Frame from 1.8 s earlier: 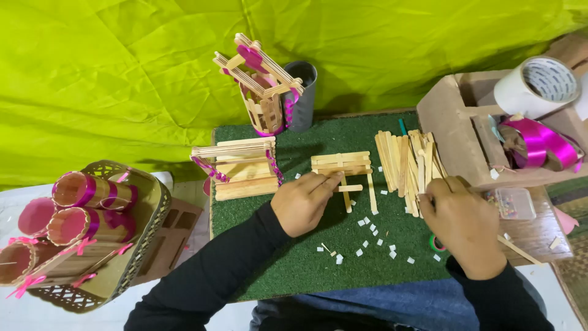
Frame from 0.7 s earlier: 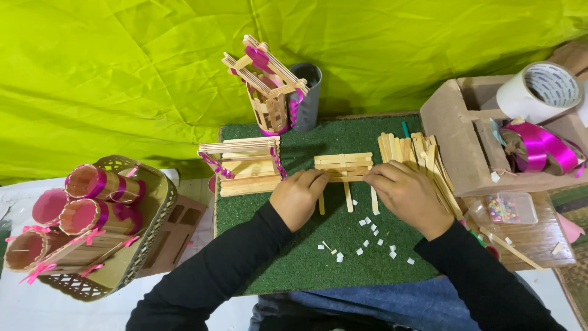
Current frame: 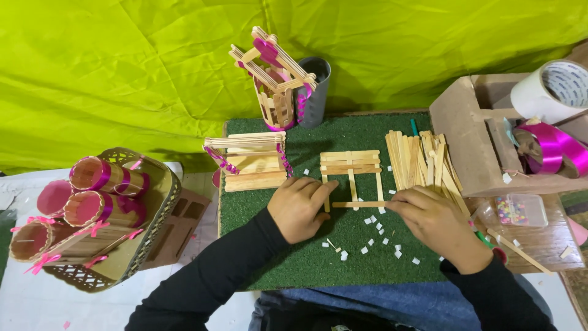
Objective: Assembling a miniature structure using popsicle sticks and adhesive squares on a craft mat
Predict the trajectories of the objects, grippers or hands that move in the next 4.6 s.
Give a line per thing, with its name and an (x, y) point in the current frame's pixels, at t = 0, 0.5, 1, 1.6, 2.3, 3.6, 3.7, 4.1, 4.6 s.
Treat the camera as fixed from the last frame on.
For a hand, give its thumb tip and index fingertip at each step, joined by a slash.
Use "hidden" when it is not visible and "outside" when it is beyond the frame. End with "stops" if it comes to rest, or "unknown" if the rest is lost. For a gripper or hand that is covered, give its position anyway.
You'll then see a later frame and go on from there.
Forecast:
left hand: (327, 216)/(335, 180) (325, 215)/(326, 177) (324, 215)/(330, 184) (371, 208)/(368, 205) (368, 204)/(368, 206) (367, 209)/(367, 208) (367, 209)/(368, 209) (366, 211)/(366, 209) (369, 214)/(364, 210)
right hand: (401, 206)/(391, 206) (398, 206)/(387, 206) (392, 207)/(381, 206) (391, 207)/(386, 204) (393, 210)/(395, 197) (397, 207)/(384, 204) (399, 206)/(384, 203) (391, 202)/(384, 201) (381, 199)/(385, 187)

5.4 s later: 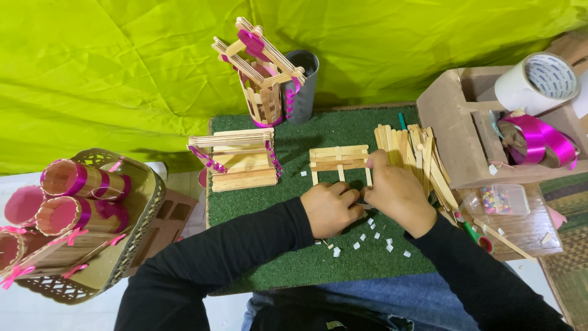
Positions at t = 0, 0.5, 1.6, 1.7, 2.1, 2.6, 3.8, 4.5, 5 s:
left hand: (356, 207)/(355, 207) (356, 206)/(354, 206) (357, 201)/(354, 203) (356, 201)/(354, 202) (356, 201)/(353, 204) (356, 200)/(355, 202) (325, 209)/(330, 156) (330, 207)/(328, 158) (329, 197)/(327, 160)
right hand: (367, 189)/(376, 167) (369, 187)/(377, 165) (366, 186)/(375, 165) (366, 185)/(375, 165) (365, 186)/(376, 165) (366, 186)/(376, 165) (355, 203)/(345, 171) (359, 201)/(348, 164) (356, 194)/(348, 167)

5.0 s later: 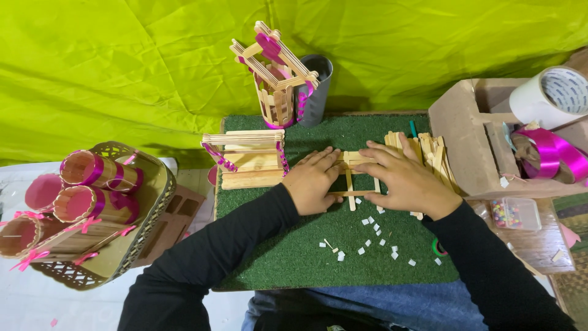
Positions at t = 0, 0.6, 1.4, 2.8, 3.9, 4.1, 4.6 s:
brownish popsicle stick: (350, 193) (350, 183) stops
left hand: (340, 201)/(340, 164) (335, 186)/(339, 164) (339, 180)/(340, 163) (327, 180)/(344, 159) (335, 181)/(336, 175) (335, 177)/(339, 169) (310, 203)/(310, 199)
right hand: (368, 199)/(360, 172) (367, 189)/(362, 171) (364, 182)/(360, 171) (369, 183)/(361, 159) (361, 180)/(359, 159) (366, 180)/(364, 156) (394, 202)/(394, 197)

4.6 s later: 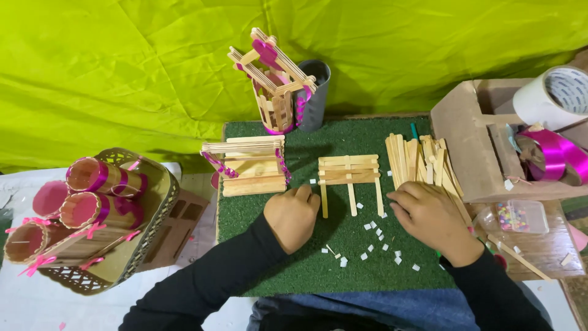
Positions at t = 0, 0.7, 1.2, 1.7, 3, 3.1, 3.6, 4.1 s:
left hand: (310, 205)/(310, 201) (314, 202)/(318, 196) (318, 204)/(318, 196) (319, 204)/(322, 192) (321, 207)/(321, 189) (321, 209)/(320, 190) (320, 213)/(320, 193) (340, 211)/(341, 195)
right hand: (394, 203)/(394, 198) (390, 205)/(387, 201) (366, 191)/(362, 179) (333, 181)/(335, 172) (420, 169)/(424, 166) (411, 186)/(416, 182) (413, 195)/(422, 198) (428, 228)/(443, 236)

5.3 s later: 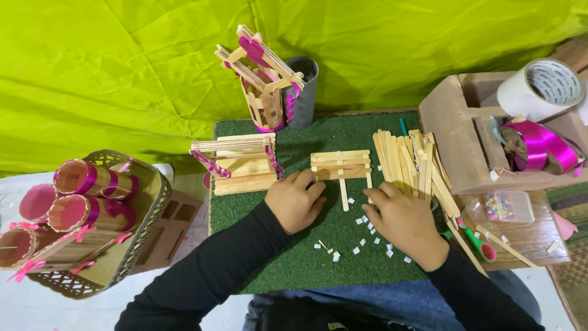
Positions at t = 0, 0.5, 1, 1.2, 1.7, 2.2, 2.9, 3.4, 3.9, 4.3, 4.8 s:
pale popsicle stick: hidden hidden hidden hidden hidden hidden hidden hidden (356, 201) (348, 196) (343, 204)
left hand: (322, 198)/(321, 185) (321, 196)/(321, 185) (320, 196)/(319, 183) (323, 197)/(321, 181) (330, 198)/(331, 185) (330, 198)/(330, 187) (330, 199)/(330, 187) (331, 199)/(332, 186) (331, 200)/(334, 172) (324, 187)/(327, 184) (324, 204)/(323, 197)
right hand: (369, 207)/(369, 192) (366, 212)/(366, 196) (396, 187)/(399, 176) (397, 184)/(407, 184) (400, 180)/(405, 184) (400, 181)/(408, 185) (400, 186)/(400, 177) (401, 184)/(409, 183) (388, 220)/(394, 220) (373, 206)/(367, 199) (375, 205)/(369, 204)

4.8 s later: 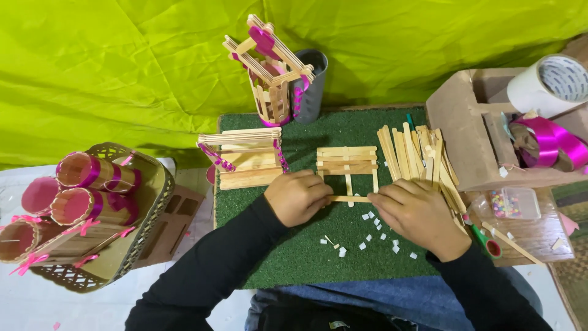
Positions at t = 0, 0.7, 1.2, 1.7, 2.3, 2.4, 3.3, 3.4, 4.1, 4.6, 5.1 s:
pale popsicle stick: (348, 199) (348, 211) (347, 211) (347, 210) (350, 208) (350, 208) (348, 206) (348, 206) (347, 200) stops
left hand: (329, 198)/(328, 192) (328, 213)/(325, 199) (326, 214)/(319, 203) (324, 210)/(319, 203) (325, 207)/(320, 204) (325, 206)/(320, 205) (325, 200)/(320, 205) (324, 200)/(319, 205) (323, 198)/(321, 199) (321, 198)/(327, 186) (322, 204)/(321, 177)
right hand: (381, 200)/(374, 199) (375, 211)/(376, 212) (378, 211)/(376, 214) (377, 212)/(376, 211) (377, 211)/(373, 207) (376, 210)/(372, 206) (374, 208)/(375, 205) (373, 209)/(374, 204) (379, 203)/(374, 200) (377, 202)/(374, 193) (382, 205)/(368, 173)

